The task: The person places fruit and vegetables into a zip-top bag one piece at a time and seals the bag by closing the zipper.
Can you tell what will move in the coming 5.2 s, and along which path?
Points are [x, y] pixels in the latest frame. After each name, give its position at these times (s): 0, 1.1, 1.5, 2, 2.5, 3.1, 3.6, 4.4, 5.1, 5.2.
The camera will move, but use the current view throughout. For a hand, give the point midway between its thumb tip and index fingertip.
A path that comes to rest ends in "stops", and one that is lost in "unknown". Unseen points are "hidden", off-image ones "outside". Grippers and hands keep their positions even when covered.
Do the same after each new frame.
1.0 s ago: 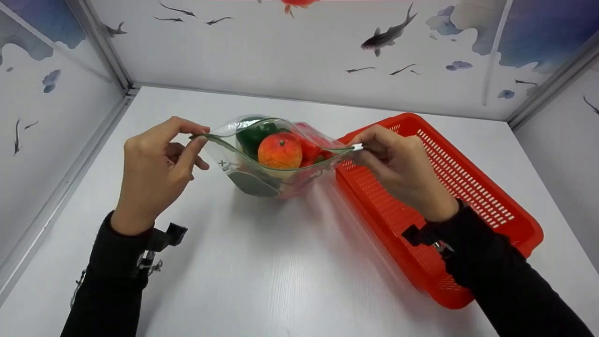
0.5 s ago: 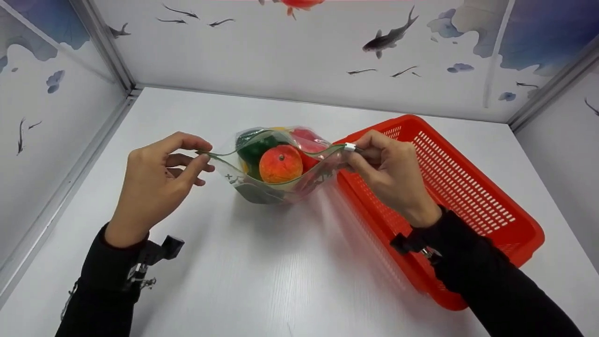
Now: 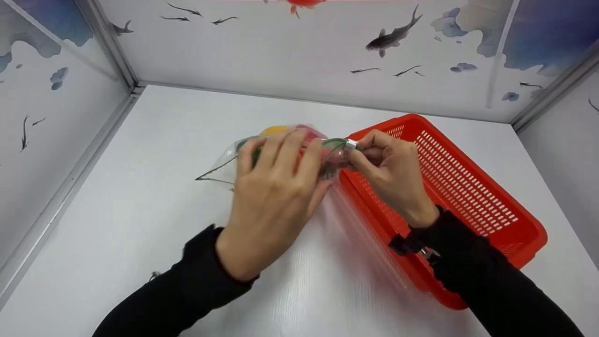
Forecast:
clear zip-top bag of fruit and vegetables: [281, 154] [281, 162] [284, 160] [287, 157] [289, 156] [291, 155] [295, 155] [296, 153] [296, 148] [296, 147]
left hand: [324, 161] [351, 154] [333, 150] [314, 148] [312, 149] [290, 145] [285, 142] [272, 141] [226, 127] [225, 127]
right hand: [351, 157] [356, 164] [363, 158] [370, 153] [370, 150] [375, 148] [377, 147] [379, 146] [397, 139] [396, 139]

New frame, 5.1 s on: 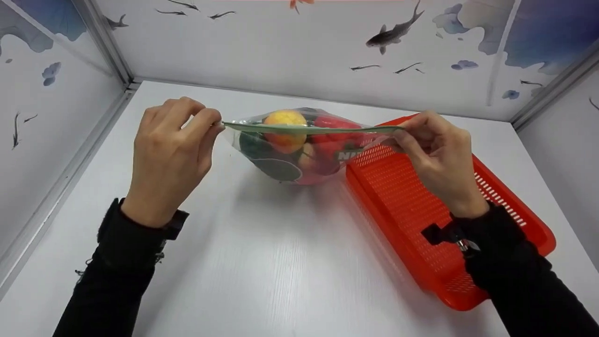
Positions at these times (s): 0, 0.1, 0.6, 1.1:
clear zip-top bag of fruit and vegetables: [296, 147] [296, 146] [292, 150] [292, 195]
left hand: [225, 125] [223, 125] [215, 131] [191, 137]
right hand: [399, 138] [398, 138] [397, 143] [426, 160]

